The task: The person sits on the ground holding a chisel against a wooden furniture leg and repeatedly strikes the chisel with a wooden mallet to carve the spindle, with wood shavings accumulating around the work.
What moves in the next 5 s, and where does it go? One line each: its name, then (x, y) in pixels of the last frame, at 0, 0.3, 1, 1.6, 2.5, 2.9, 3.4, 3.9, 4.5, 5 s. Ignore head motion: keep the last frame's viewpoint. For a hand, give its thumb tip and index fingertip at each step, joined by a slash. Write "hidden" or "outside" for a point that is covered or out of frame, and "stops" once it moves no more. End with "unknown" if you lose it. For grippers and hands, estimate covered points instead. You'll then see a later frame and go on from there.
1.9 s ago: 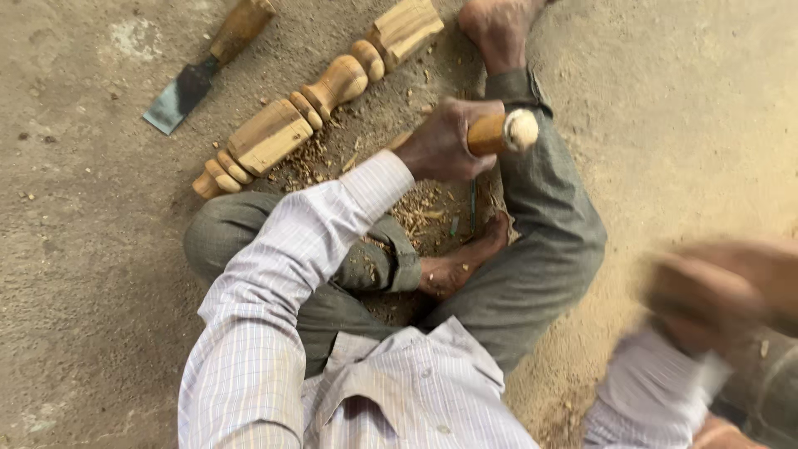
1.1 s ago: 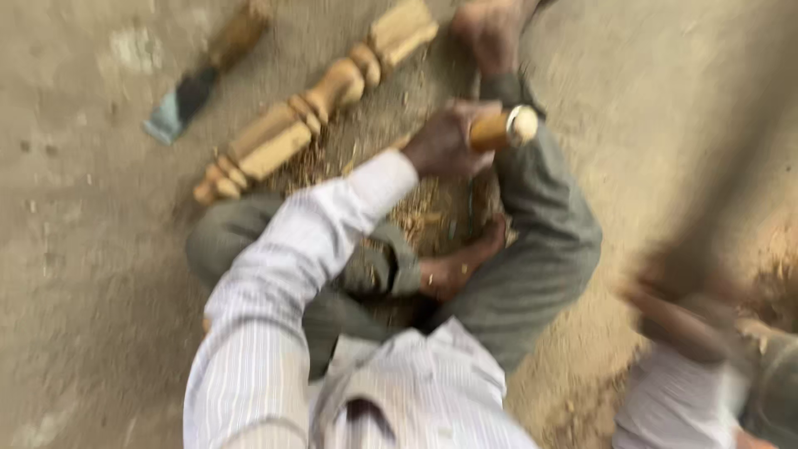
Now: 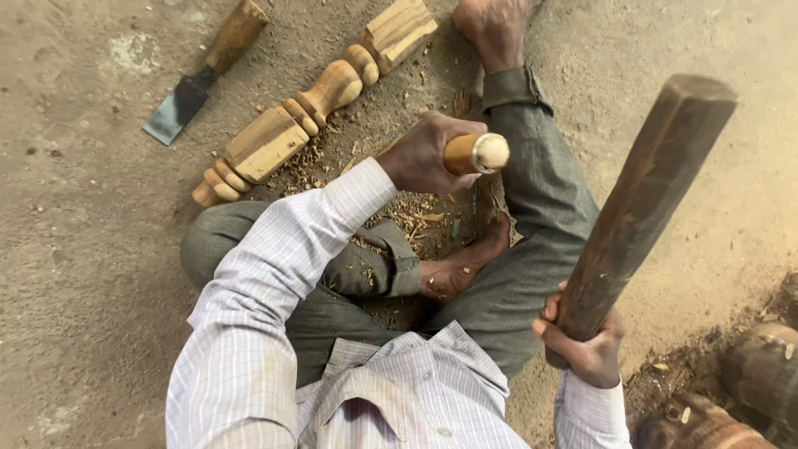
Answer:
narrow chisel with metal-ringed orange handle: (459, 153) (456, 150) (466, 147) (457, 148) (466, 141) (452, 150) (456, 134) (463, 139) (460, 143) (452, 143)
long wooden mallet block: (638, 212) (632, 206) (738, 270) (514, 169) outside (604, 208) (673, 186) (784, 319) outside (756, 253)
left hand: (488, 187)/(494, 167) (485, 173)/(483, 151) (490, 169)/(488, 146) (480, 166)/(479, 134) (490, 154)/(483, 134) (480, 171)/(481, 147) (484, 158)/(484, 130) (485, 161)/(484, 133) (479, 162)/(472, 140) (487, 167)/(477, 150)
right hand: (539, 324)/(564, 289) (532, 321)/(557, 285) (600, 308)/(641, 279) (551, 280)/(575, 233) (621, 286)/(659, 229) (546, 313)/(568, 285) (567, 307)/(591, 287) (670, 332)/(716, 307) (634, 320)/(681, 282) (614, 308)/(652, 283)

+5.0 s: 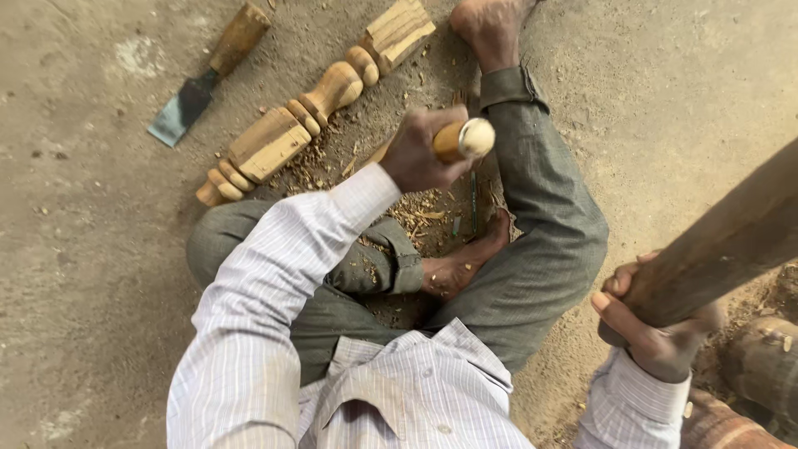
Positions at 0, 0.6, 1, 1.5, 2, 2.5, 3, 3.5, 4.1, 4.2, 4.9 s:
narrow chisel with metal-ringed orange handle: (448, 142) (446, 137) (458, 137) (473, 133) (472, 131) (441, 120) (453, 139) (472, 135) (473, 136) (463, 140) (482, 119)
long wooden mallet block: (729, 237) (707, 210) (696, 190) (724, 234) (605, 232) (579, 206) (579, 199) (595, 190) (649, 227) (545, 140) (771, 267)
left hand: (481, 164)/(471, 148) (479, 149)/(475, 124) (483, 153)/(478, 129) (489, 146)/(485, 126) (482, 147)/(476, 128) (461, 139)/(463, 83) (496, 163)/(482, 121) (495, 156)/(484, 137) (485, 155)/(476, 136) (484, 156)/(485, 142) (495, 134)/(494, 120)
right hand: (603, 294)/(637, 269) (582, 290)/(617, 262) (568, 291)/(602, 258) (588, 268)/(612, 229) (579, 258)/(584, 213) (536, 306)/(556, 286) (532, 306)/(553, 285) (539, 303)/(560, 277) (577, 266)/(597, 226) (561, 270)/(575, 231) (684, 262)/(728, 208)

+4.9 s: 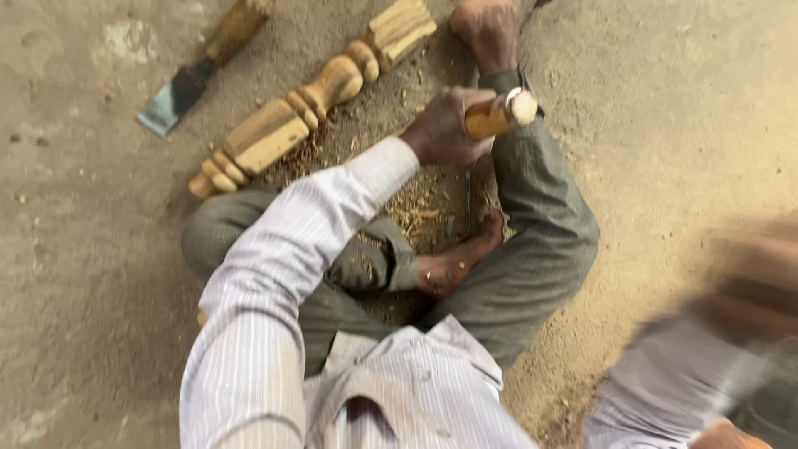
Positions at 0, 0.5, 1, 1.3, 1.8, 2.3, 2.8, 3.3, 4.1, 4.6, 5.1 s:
narrow chisel with metal-ringed orange handle: (483, 120) (478, 102) (467, 141) (474, 137) (482, 103) (461, 144) (459, 142) (452, 135) (475, 153) (472, 93) (347, 62)
long wooden mallet block: (763, 268) (565, 208) (605, 188) (613, 182) (628, 171) (624, 172) (536, 144) (586, 165) (741, 254) (577, 196) (519, 224)
left hand: (495, 135)/(495, 121) (497, 122)/(503, 96) (485, 161)/(484, 137) (486, 157)/(487, 135) (491, 126)/(492, 111) (480, 165)/(478, 141) (477, 172)/(471, 138) (476, 158)/(481, 126) (488, 174)/(476, 149) (491, 120)/(488, 93) (400, 63)/(398, 7)
right hand: (681, 263)/(723, 212) (532, 297)/(550, 278) (532, 300)/(554, 274) (727, 337)/(793, 296) (558, 297)/(582, 275) (548, 296)/(571, 267) (560, 263)/(590, 236) (549, 293)/(573, 269) (623, 292)/(643, 270) (538, 298)/(559, 276) (498, 302)/(516, 288)

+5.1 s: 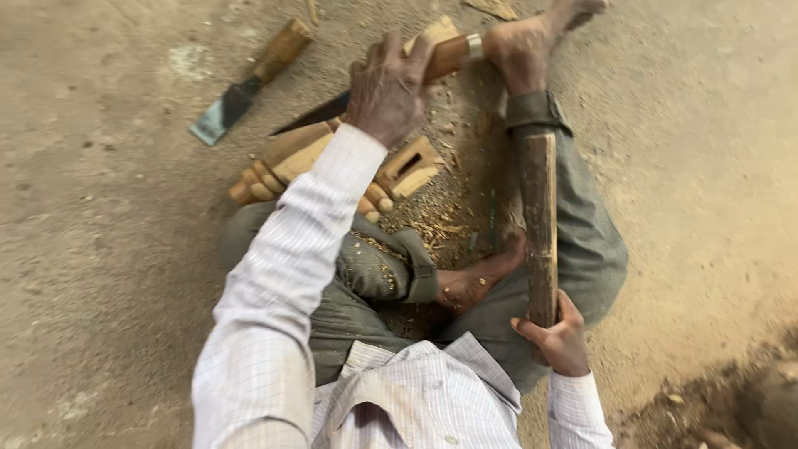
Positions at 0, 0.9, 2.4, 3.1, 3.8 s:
narrow chisel with metal-ringed orange handle: (380, 85) (306, 65) (298, 94) stops
long wooden mallet block: (541, 243) (543, 244) (547, 240) (479, 188) (519, 180)
wide flat chisel with brown handle: (252, 84) hidden (458, 172) (454, 163) (450, 154)
left hand: (429, 86)/(430, 36) (333, 24)/(320, 2) (475, 192)/(472, 172) (465, 179)/(467, 160) (470, 170)/(479, 143)
right hand: (517, 320)/(536, 308) (516, 323)/(534, 310) (516, 323)/(535, 305) (551, 277)/(567, 244) (531, 293)/(559, 264)

